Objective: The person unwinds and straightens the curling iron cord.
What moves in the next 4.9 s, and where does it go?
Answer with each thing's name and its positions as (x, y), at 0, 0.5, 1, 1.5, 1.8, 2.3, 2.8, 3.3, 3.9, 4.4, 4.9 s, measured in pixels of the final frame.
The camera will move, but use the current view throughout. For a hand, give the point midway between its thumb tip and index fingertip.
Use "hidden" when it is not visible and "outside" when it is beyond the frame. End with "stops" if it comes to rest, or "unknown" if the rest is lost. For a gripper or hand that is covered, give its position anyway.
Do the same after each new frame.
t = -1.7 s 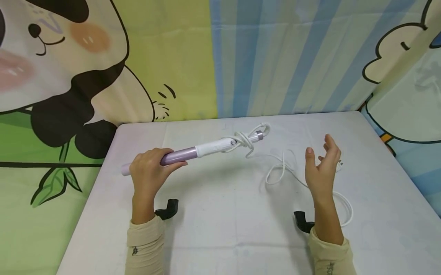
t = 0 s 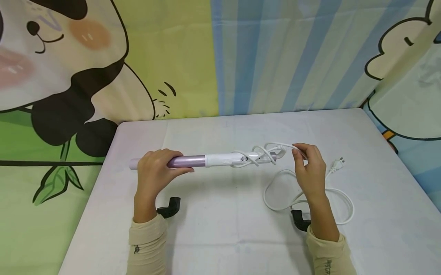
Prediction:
white and purple curling iron: (206, 160) (204, 158) (199, 152) (204, 153) (204, 155) (202, 157) (196, 150) (207, 152) (206, 155) (207, 160) (200, 151)
white power cord with plug: (293, 176) (294, 175) (292, 172) (290, 202) (290, 198) (297, 178) (297, 176) (292, 200) (290, 200) (295, 182) (294, 177)
left hand: (185, 165) (183, 163) (177, 158) (182, 158) (183, 160) (181, 162) (175, 157) (185, 158) (184, 159) (185, 162) (179, 157)
right hand: (296, 148) (299, 149) (293, 153) (268, 160) (280, 155) (301, 148) (301, 151) (267, 159) (268, 163) (298, 147) (298, 148)

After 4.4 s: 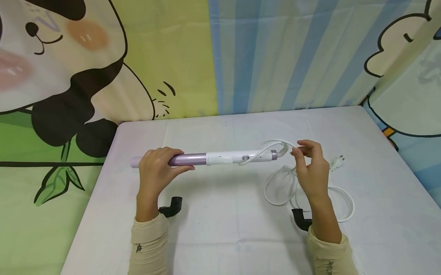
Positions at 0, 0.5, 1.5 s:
white and purple curling iron: (206, 159) (199, 150) (202, 152)
white power cord with plug: (294, 180) (294, 176) (288, 188)
right hand: (297, 146) (297, 146) (278, 156)

